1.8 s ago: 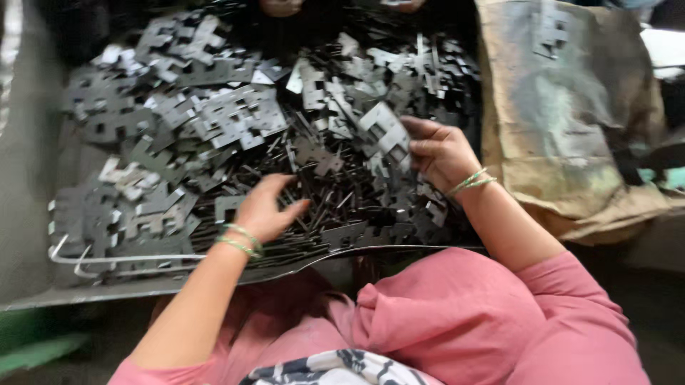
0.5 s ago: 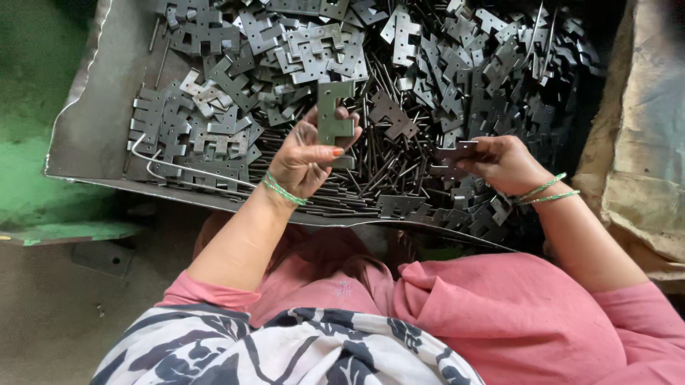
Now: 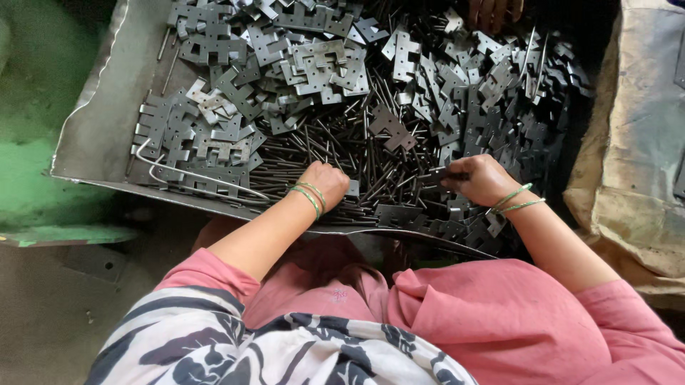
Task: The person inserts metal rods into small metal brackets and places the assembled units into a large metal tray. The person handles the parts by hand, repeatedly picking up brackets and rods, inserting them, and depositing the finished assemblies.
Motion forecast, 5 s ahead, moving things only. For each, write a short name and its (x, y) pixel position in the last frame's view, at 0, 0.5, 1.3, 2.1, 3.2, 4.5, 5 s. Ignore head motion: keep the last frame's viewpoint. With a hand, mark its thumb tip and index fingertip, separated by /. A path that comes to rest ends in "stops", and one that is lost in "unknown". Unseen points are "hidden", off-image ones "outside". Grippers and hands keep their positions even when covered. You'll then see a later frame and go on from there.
notched steel hinge leaf: (350, 188) (280, 135) (430, 147) outside hidden hidden hidden
notched steel hinge leaf: (441, 178) (441, 149) (442, 140) outside hidden hidden hidden
notched steel hinge leaf: hidden hidden hidden (375, 158) (329, 140) (586, 119) outside
notched steel hinge leaf: hidden hidden hidden hidden (448, 156) (596, 123) (684, 159)
thin steel rod: hidden (298, 133) (443, 134) outside hidden hidden hidden
left hand: (338, 182)/(338, 184) (286, 123)/(293, 119) (297, 141)/(275, 129) (356, 145)/(357, 135) (348, 152)/(354, 147) (269, 171)/(262, 153) (353, 156)/(355, 158)
right hand: (449, 184)/(448, 176) (450, 154)/(449, 137) (444, 154)/(445, 116) (556, 138)/(569, 115) (459, 162)/(458, 146) (598, 141)/(612, 119) (523, 135)/(531, 125)

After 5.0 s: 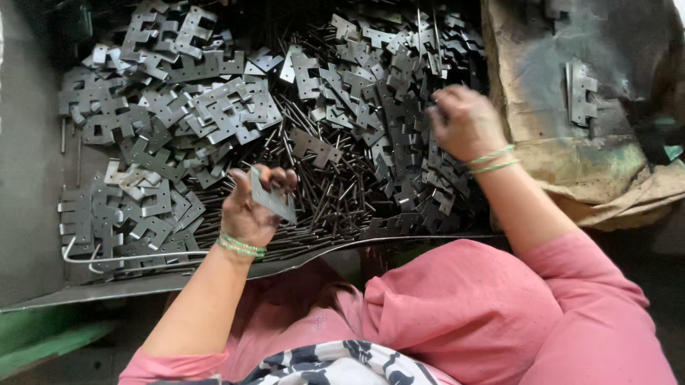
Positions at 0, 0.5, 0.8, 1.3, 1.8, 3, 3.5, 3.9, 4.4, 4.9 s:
notched steel hinge leaf: (272, 195) (332, 205) (301, 214) (282, 209) (356, 150) (592, 101) hidden hidden hidden hidden
notched steel hinge leaf: hidden hidden (385, 159) (293, 208) (362, 147) (584, 99) hidden hidden hidden hidden
notched steel hinge leaf: hidden hidden hidden hidden hidden hidden hidden hidden (291, 219) (247, 191)
notched steel hinge leaf: hidden hidden hidden hidden hidden hidden hidden hidden (407, 189) (401, 171)
thin steel rod: hidden hidden (322, 209) (297, 201) hidden hidden hidden hidden hidden hidden
left hand: (267, 189)/(275, 188) (318, 216)/(315, 196) (290, 229)/(292, 217) (264, 183)/(298, 177) (243, 195)/(202, 176) (304, 209)/(307, 202) (312, 191)/(313, 178) (295, 155)/(301, 118) (278, 225)/(281, 216) (265, 198)/(260, 197)
right hand: (435, 114)/(441, 102) (401, 151)/(406, 139) (403, 166)/(393, 149) (324, 213)/(302, 211) (385, 156)/(369, 135) (380, 185)/(364, 155) (350, 176)/(344, 166) (360, 187)/(352, 176) (424, 200)/(406, 189) (421, 177)/(410, 163)

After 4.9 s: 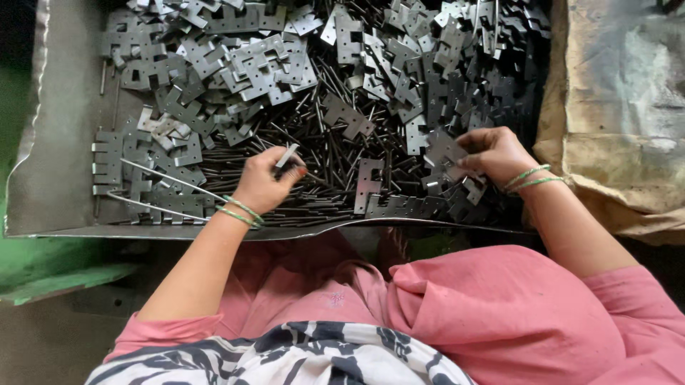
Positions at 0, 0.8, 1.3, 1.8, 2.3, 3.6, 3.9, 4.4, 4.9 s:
notched steel hinge leaf: (286, 158) (498, 85) (654, 90) (654, 90) (654, 90) hidden hidden hidden hidden
notched steel hinge leaf: (444, 157) (502, 90) (643, 86) (643, 86) (643, 86) hidden hidden hidden hidden
notched steel hinge leaf: (368, 185) (368, 185) (351, 165) (327, 155) (310, 178) (343, 172) (354, 177) (657, 41) (675, 82)
notched steel hinge leaf: (394, 207) (394, 207) (394, 207) (394, 207) (397, 185) (377, 145) (359, 172) (662, 40) (664, 79)
thin steel rod: hidden hidden hidden hidden hidden (356, 173) (350, 179) (500, 131) (663, 79)
left hand: (301, 168)/(295, 166) (401, 175)/(385, 138) (353, 180)/(346, 161) (282, 152)/(294, 139) (299, 186)/(301, 174) (345, 150)/(363, 145) (328, 138)/(365, 144) (306, 170)/(280, 150) (315, 171)/(287, 151)
right hand: (463, 167)/(453, 150) (518, 106)/(519, 78) (501, 130)/(502, 117) (430, 204)/(425, 201) (393, 166)/(391, 159) (396, 152)/(379, 136) (386, 189)/(352, 168) (621, 85)/(644, 47) (454, 123)/(460, 121)

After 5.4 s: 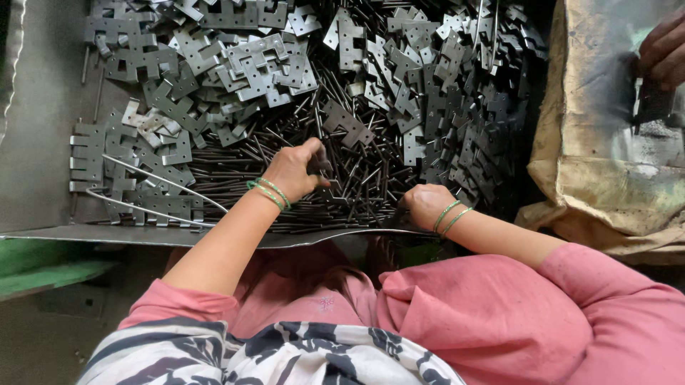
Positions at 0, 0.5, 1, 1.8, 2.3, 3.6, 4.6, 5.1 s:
bent wire rake: (158, 195) (158, 195) (158, 195) (158, 195) (158, 195) (174, 191) (110, 101) (232, 151)
notched steel hinge leaf: (319, 165) (284, 130) (313, 134) (315, 152) hidden hidden hidden hidden
notched steel hinge leaf: (398, 217) (398, 214) (432, 193) (358, 156) hidden hidden hidden hidden
left hand: (327, 184)/(319, 159) (309, 121)/(299, 95) (320, 154)/(308, 133) (350, 137)/(358, 139) (85, 148)/(1, 132) (59, 175)/(25, 161) (49, 185)/(16, 164) (49, 191)/(19, 171)
right hand: (405, 216)/(404, 207) (406, 222)/(398, 213) (445, 187)/(427, 167) (385, 168)/(370, 139) (542, 124)/(551, 101) (209, 178)/(189, 138) (174, 126)/(150, 77) (296, 156)/(261, 128)

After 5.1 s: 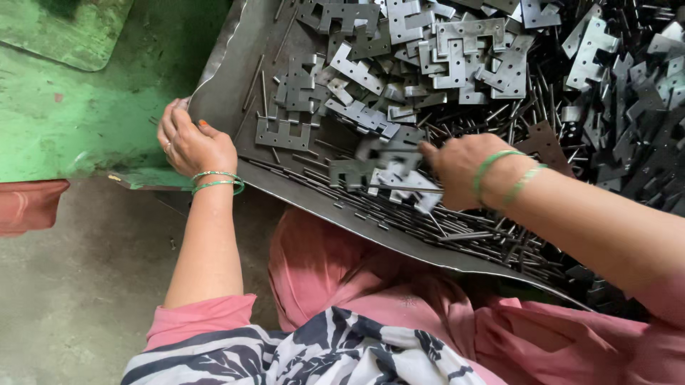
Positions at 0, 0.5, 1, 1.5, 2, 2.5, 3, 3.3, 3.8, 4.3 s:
bent wire rake: (407, 171) (379, 177) (340, 193) (370, 162) (284, 111) (344, 111) (496, 221) (449, 140) (292, 115) (526, 206)
left hand: (204, 125)/(188, 100) (202, 126)/(183, 102) (211, 122)/(189, 101) (213, 116)/(190, 92) (210, 111)/(194, 94) (218, 112)/(203, 87) (216, 111)/(200, 86) (213, 114)/(199, 91) (216, 112)/(198, 87) (205, 105)/(189, 83)
right hand: (458, 187)/(423, 135) (416, 205)/(393, 150) (390, 226)/(380, 194) (413, 204)/(415, 167) (346, 142)/(322, 80) (402, 128)/(382, 75) (586, 257)/(545, 180) (503, 189)/(517, 102) (356, 128)/(327, 72) (582, 228)/(556, 153)

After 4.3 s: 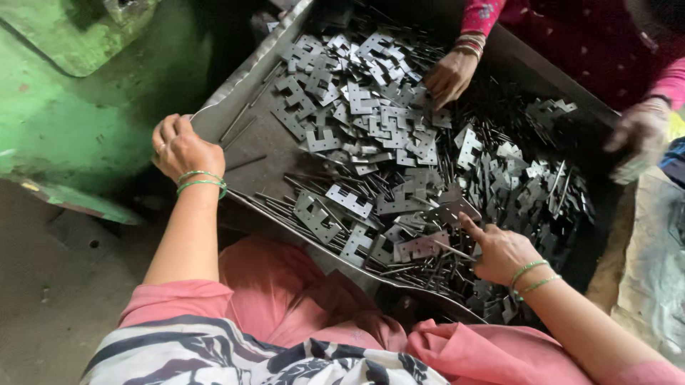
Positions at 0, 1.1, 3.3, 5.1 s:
bent wire rake: (449, 237) (383, 123) (580, 295) (539, 267)
right hand: (482, 262)/(461, 210) (398, 148)/(412, 102) (594, 337)/(594, 341) (546, 263)/(547, 274)

